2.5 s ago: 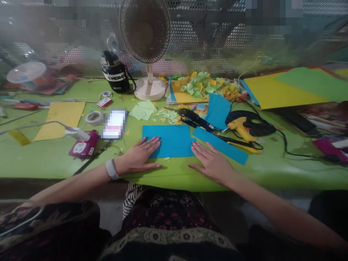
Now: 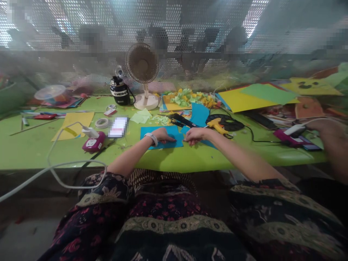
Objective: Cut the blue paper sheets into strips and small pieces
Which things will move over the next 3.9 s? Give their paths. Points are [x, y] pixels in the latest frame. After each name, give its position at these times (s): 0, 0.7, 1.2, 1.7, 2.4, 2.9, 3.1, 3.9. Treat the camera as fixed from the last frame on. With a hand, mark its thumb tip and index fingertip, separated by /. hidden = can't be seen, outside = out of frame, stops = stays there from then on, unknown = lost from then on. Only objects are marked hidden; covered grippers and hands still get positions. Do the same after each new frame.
yellow and black utility knife: [215, 135] [215, 135] [215, 135] [215, 135] [210, 135] [208, 136] [200, 141] [197, 141]
left hand: [177, 142]/[166, 142] [148, 145]/[136, 144] [149, 129]/[143, 134] [167, 144]/[168, 133] [168, 145]/[169, 135] [168, 147]/[170, 135] stops
right hand: [179, 144]/[188, 142] [183, 143]/[189, 142] [223, 129]/[223, 127] [218, 140]/[216, 135] [218, 139]/[218, 133] [208, 141]/[206, 136] [198, 145]/[200, 138] [196, 144]/[199, 136]

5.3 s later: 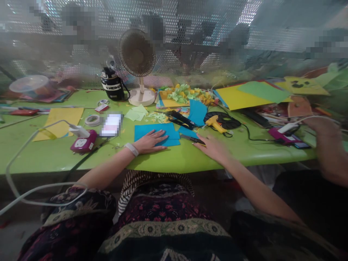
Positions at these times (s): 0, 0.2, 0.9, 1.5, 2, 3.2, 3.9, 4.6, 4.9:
yellow and black utility knife: [196, 140] [196, 140] [197, 140] [193, 133] [177, 137] [177, 139] [194, 136] [193, 138] [190, 137]
right hand: [193, 143]/[196, 134] [193, 143]/[196, 134] [194, 143]/[197, 134] [188, 137]/[194, 136] [174, 143]/[178, 134] [175, 144]/[172, 136] [190, 137]/[194, 136] [188, 139]/[195, 139] [184, 140]/[190, 138]

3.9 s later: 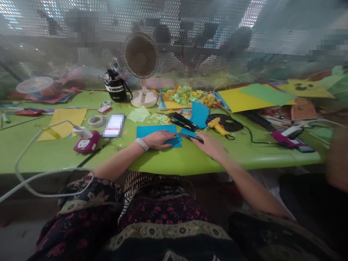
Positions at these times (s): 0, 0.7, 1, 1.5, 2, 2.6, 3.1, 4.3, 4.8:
yellow and black utility knife: [196, 138] [195, 140] [192, 139] [195, 141] [191, 142] [189, 139] [184, 139] [179, 139] [178, 139]
left hand: [172, 146]/[178, 138] [169, 153]/[173, 138] [170, 151]/[173, 137] [170, 152]/[173, 136] [170, 152]/[173, 136] [174, 147]/[173, 133] [165, 151]/[166, 135] [156, 149]/[158, 134] [157, 150]/[158, 135]
right hand: [192, 139]/[196, 138] [190, 141]/[196, 141] [186, 142]/[192, 140] [189, 144]/[195, 143] [185, 144]/[191, 143] [184, 141]/[189, 140] [180, 141]/[185, 140] [176, 143]/[182, 141] [174, 143]/[180, 141]

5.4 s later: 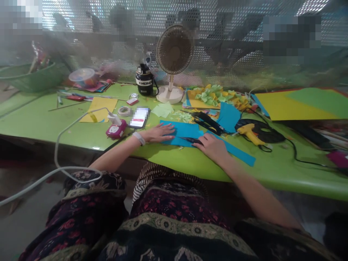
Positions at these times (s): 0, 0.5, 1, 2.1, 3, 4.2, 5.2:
yellow and black utility knife: [196, 141] [192, 141] [187, 139] [174, 142] [182, 145] [182, 145] [190, 118]
blue paper strip: hidden hidden hidden hidden [179, 129] [224, 144] [235, 149]
left hand: [173, 139]/[177, 130] [168, 131]/[173, 128] [168, 132]/[174, 128] [168, 133]/[172, 128] [170, 135]/[170, 128] [172, 129]/[172, 124] [173, 145]/[177, 129]
right hand: [192, 143]/[199, 142] [189, 142]/[196, 142] [184, 142]/[190, 141] [172, 147]/[179, 144] [188, 138]/[192, 130] [232, 142]/[233, 141] [191, 121]/[188, 117]

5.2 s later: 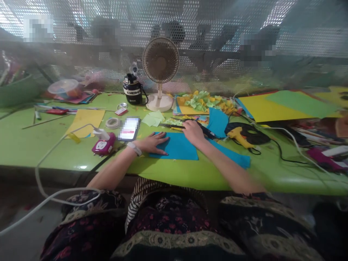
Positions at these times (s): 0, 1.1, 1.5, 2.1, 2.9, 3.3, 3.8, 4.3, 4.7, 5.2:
left hand: [166, 155]/[169, 137] [168, 149]/[164, 151] [165, 144]/[168, 138] [179, 173]/[178, 150] [180, 180]/[178, 155] [180, 179]/[177, 155] unknown
right hand: [182, 129]/[179, 125] [188, 155]/[184, 147] [191, 148]/[190, 148] [194, 148]/[193, 141] [188, 171]/[184, 152] [188, 170]/[185, 154] [188, 172]/[184, 155] [186, 177]/[185, 155] [184, 180]/[182, 157] [183, 181]/[181, 157]

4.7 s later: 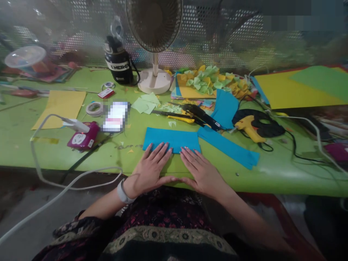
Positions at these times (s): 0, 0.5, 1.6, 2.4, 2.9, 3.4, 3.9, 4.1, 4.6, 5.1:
right hand: [179, 178]/[178, 152] [178, 178]/[177, 153] [179, 179]/[178, 154] [167, 171]/[170, 147] [177, 172]/[180, 148] [185, 171]/[188, 150] [195, 163]/[186, 150] unknown

